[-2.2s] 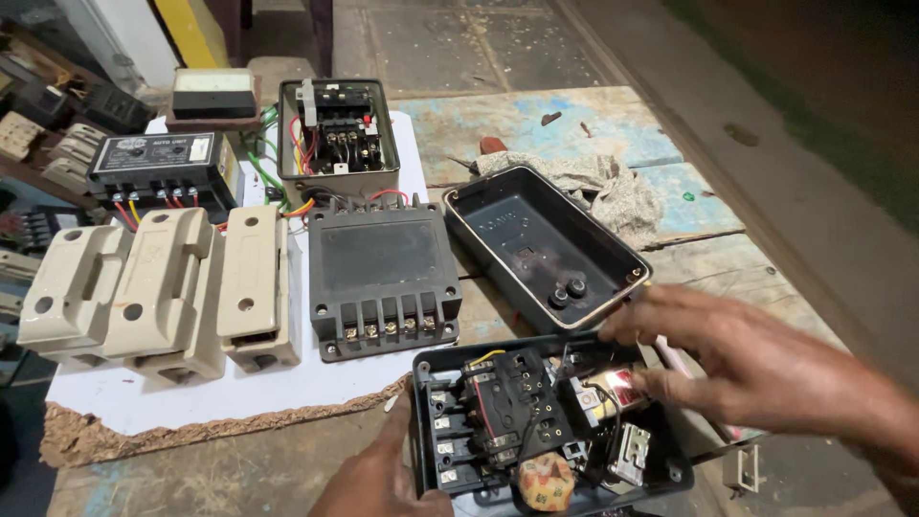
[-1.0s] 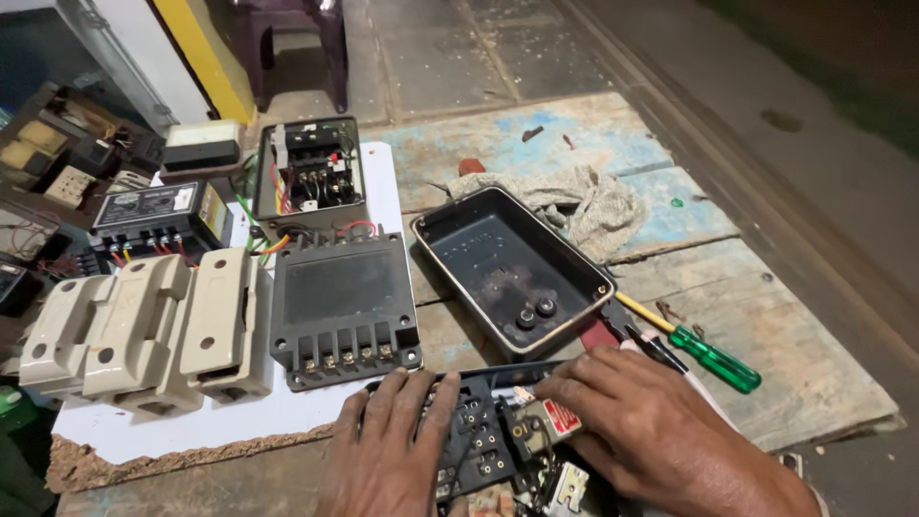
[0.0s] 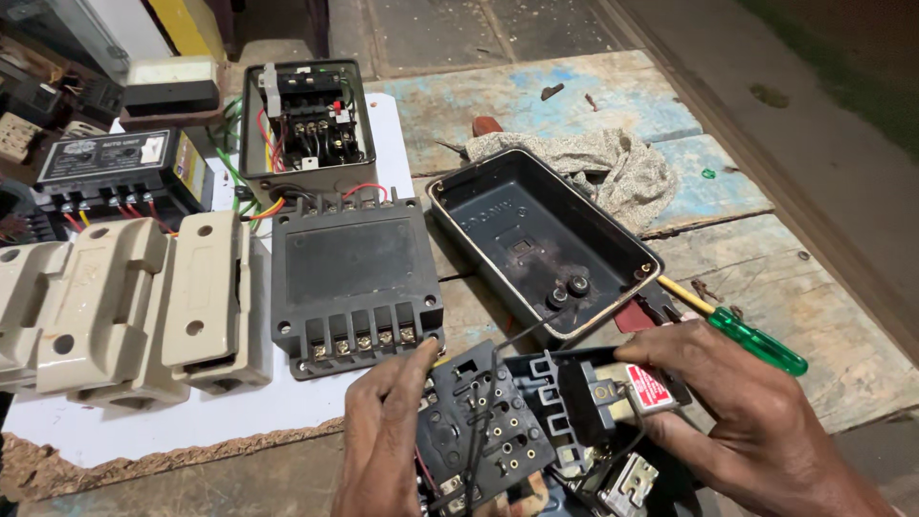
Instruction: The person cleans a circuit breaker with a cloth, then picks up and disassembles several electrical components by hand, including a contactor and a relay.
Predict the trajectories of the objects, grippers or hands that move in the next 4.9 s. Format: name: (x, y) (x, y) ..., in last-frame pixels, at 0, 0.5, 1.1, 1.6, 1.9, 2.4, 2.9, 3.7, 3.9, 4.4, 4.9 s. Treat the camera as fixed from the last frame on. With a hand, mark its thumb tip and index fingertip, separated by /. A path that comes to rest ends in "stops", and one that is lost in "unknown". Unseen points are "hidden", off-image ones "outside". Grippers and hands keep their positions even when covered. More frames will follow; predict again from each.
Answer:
black square contact block: (478, 428) (483, 427) (481, 447) (489, 454) (478, 459) (488, 466) (461, 499) (565, 242) (547, 235) (547, 255) (553, 297)
metal contactor armature with red label: (615, 398) (619, 389) (623, 407) (626, 399) (632, 390) (728, 351) (739, 384) (726, 368) (700, 376) (682, 384) (657, 407)
left hand: (490, 468)/(430, 352) (521, 476)/(448, 365) (463, 450)/(467, 401) (512, 500)/(498, 429) (510, 512)/(473, 430) outside/(485, 436) outside/(461, 418) (589, 267)/(550, 182) (563, 257)/(534, 186) (561, 252)/(542, 195) (641, 483)/(616, 416)
right hand: (644, 418)/(631, 348) (643, 415)/(634, 347) (651, 431)/(643, 365) (640, 426)/(642, 390) (640, 425)/(646, 364) (706, 391)/(727, 318) (761, 396)/(744, 348) (762, 379)/(723, 355) (739, 377)/(690, 356) (707, 408)/(658, 350) (644, 449)/(695, 358)

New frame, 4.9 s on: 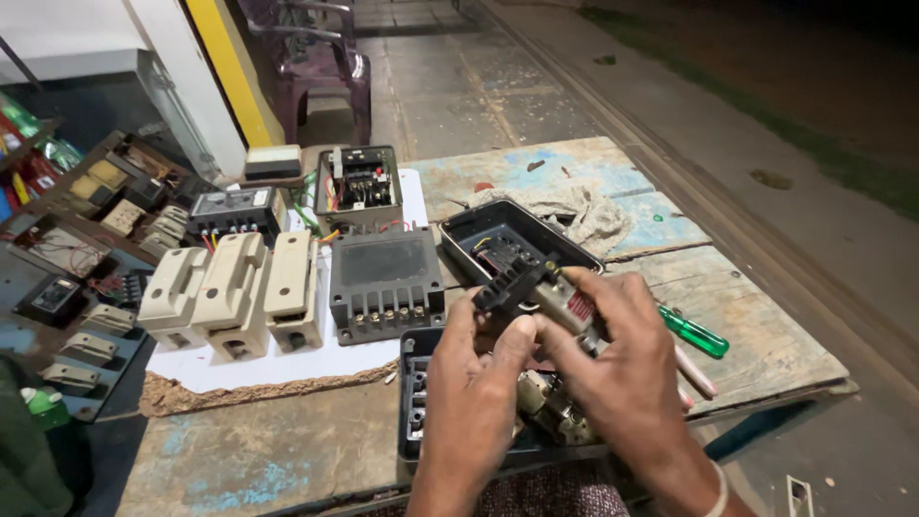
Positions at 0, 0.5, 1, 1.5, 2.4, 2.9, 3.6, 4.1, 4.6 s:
metal contactor armature with red label: (549, 302) (478, 343) (431, 346) (437, 364) (442, 367) (450, 369) (449, 375) (402, 376) (373, 387)
metal magnet core with bracket: (553, 406) (553, 406) (553, 406) (574, 378) (621, 290) (541, 263) (550, 280) (538, 287) (538, 287)
left hand: (526, 321)/(523, 304) (490, 337)/(452, 295) (419, 331)/(416, 323) (431, 348)/(427, 317) (436, 347)/(430, 318) (448, 352)/(426, 315) (450, 354)/(427, 318) (398, 355)/(378, 317) (367, 365)/(348, 325)
right hand: (546, 330)/(571, 276) (483, 399)/(488, 307) (573, 425)/(551, 369) (589, 356)/(576, 344) (628, 254)/(619, 252) (549, 235)/(564, 220) (553, 274)/(571, 246) (523, 406)/(509, 387) (458, 427)/(450, 362)

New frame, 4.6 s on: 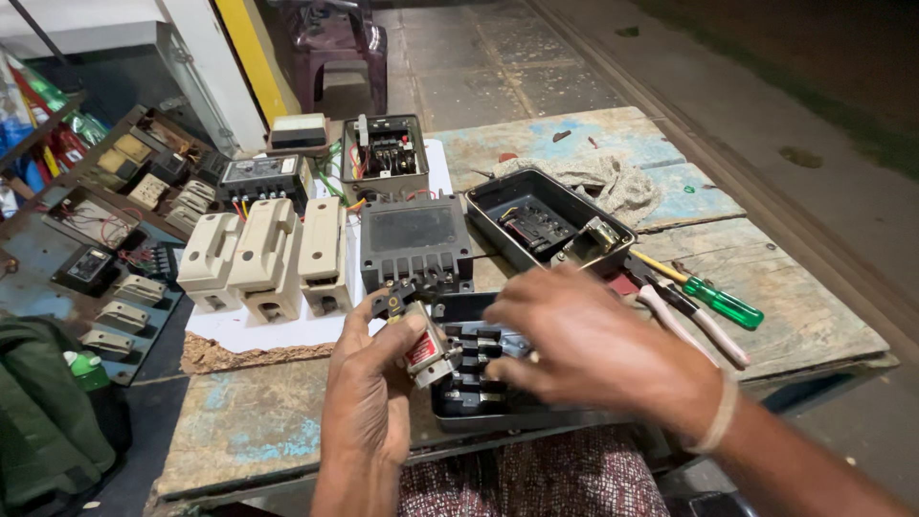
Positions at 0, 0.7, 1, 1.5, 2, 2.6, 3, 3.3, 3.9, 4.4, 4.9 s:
metal contactor armature with red label: (418, 342) (374, 374) (386, 379) (386, 373) stops
black four-terminal strip: (475, 371) (460, 359) (452, 355) (441, 363) (452, 337) (490, 312) (467, 302) (457, 300) (448, 308) (424, 310) (433, 309)
tape-wrapped coil with wire leads: (538, 378) (538, 378) (538, 378) (538, 378) (538, 378) (538, 378) (538, 378) (538, 378) (538, 378) (539, 372) (532, 306)
left hand: (415, 319)/(391, 285) (376, 364)/(339, 329) (382, 371)/(362, 323) (388, 353)/(377, 323) (395, 343)/(354, 328) (499, 338)/(477, 249) (471, 316)/(443, 257) (464, 317)/(430, 243) (478, 341)/(421, 242) (473, 316)/(428, 259) (483, 322)/(442, 259)
right hand: (501, 379)/(491, 321) (494, 391)/(487, 295) (495, 391)/(469, 264) (493, 397)/(471, 258) (498, 348)/(512, 222) (528, 229)/(511, 289) (532, 244)/(506, 304) (518, 282)/(495, 294) (513, 316)/(488, 279) (535, 345)/(524, 300) (585, 272)/(592, 292)

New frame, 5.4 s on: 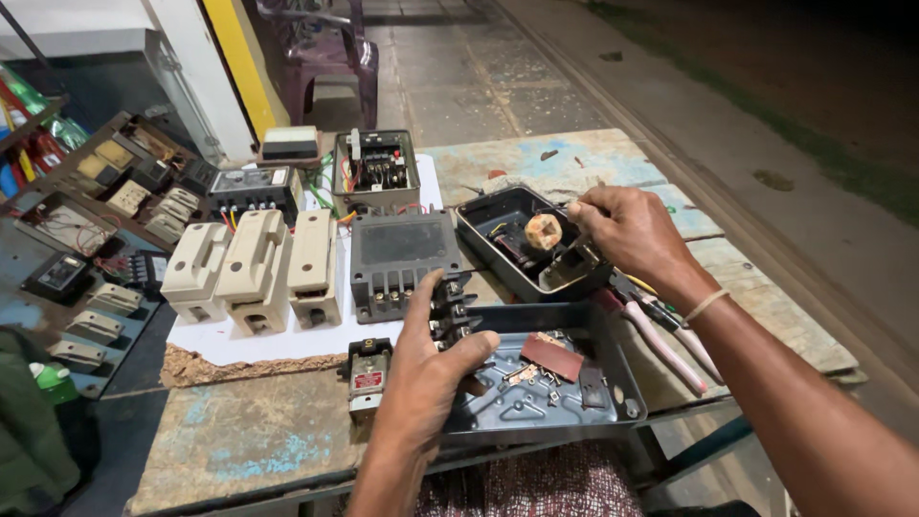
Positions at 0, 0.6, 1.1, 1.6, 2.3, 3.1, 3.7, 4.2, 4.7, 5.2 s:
black four-terminal strip: (451, 316) (455, 307) (447, 308) (469, 327) (503, 333) (507, 341) (496, 337) (480, 341) stops
tape-wrapped coil with wire leads: (543, 231) (514, 243) stops
reddish-brown sandpaper piece: (551, 358) (529, 320) (509, 283) (501, 324) (501, 324) (501, 324) (501, 324) (501, 324) hidden hidden
small metal contact with screw: hidden hidden hidden hidden (547, 354) (608, 335) (569, 344) (535, 351) (539, 365) (550, 372)
left hand: (493, 341)/(445, 269) (477, 334)/(453, 280) (454, 327)/(438, 279) (481, 350)/(467, 290) (508, 357)/(505, 295) (509, 361)/(489, 316) (495, 380)/(472, 308) (524, 359)/(514, 335) (525, 360)/(536, 349) (547, 356)/(551, 353)
right hand: (573, 210)/(579, 214) (547, 354)/(545, 333) (523, 318)/(507, 306) (574, 330)/(555, 320) (563, 380)/(553, 363) (610, 340)/(611, 328) (559, 397)/(552, 389) (553, 347)/(546, 353) (560, 351)/(538, 351) (566, 365)/(548, 341)

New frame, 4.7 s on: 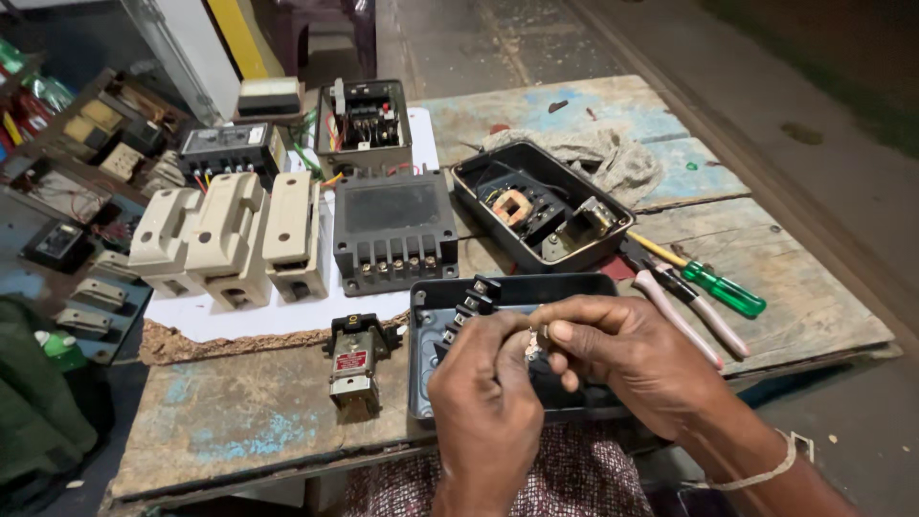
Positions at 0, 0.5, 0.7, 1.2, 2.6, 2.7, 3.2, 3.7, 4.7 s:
black four-terminal strip: (468, 313) (468, 313) (468, 313) (468, 313) (468, 313) (468, 313) (468, 313) (468, 313) (481, 329)
small metal contact with screw: (536, 342) (547, 351) (547, 353) (553, 345) (563, 352) (561, 354) (559, 367) (523, 362) (474, 311)
left hand: (519, 337)/(532, 324) (543, 333)/(548, 330) (542, 335)/(544, 330) (555, 351)/(561, 333) (554, 362)/(566, 341) (552, 358)/(564, 340) (543, 357)/(560, 348) (515, 377)/(514, 364) (478, 364)/(457, 306)
right hand: (559, 327)/(536, 326) (565, 342)/(546, 315) (566, 351)/(552, 323) (580, 344)/(567, 327) (586, 347)/(569, 340) (586, 353)/(569, 340) (582, 380)/(560, 343) (549, 388)/(531, 364) (482, 317)/(483, 305)

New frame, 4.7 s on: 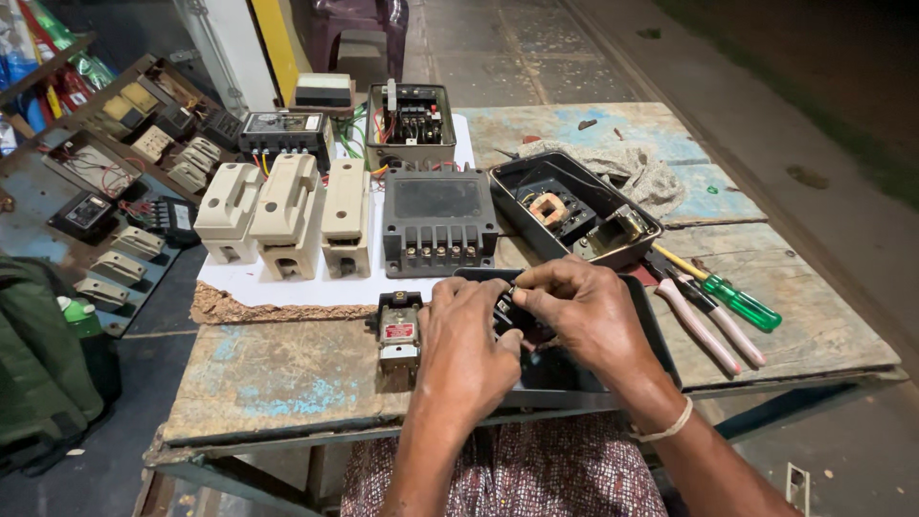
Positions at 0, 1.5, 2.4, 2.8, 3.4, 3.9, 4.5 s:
left hand: (515, 337)/(498, 284) (542, 359)/(505, 298) stops
right hand: (520, 297)/(520, 287) (526, 301)/(527, 298) (528, 300)/(528, 288) (525, 300)/(527, 292) (522, 297)/(528, 286) (521, 296)/(531, 293) (517, 296)/(535, 301)

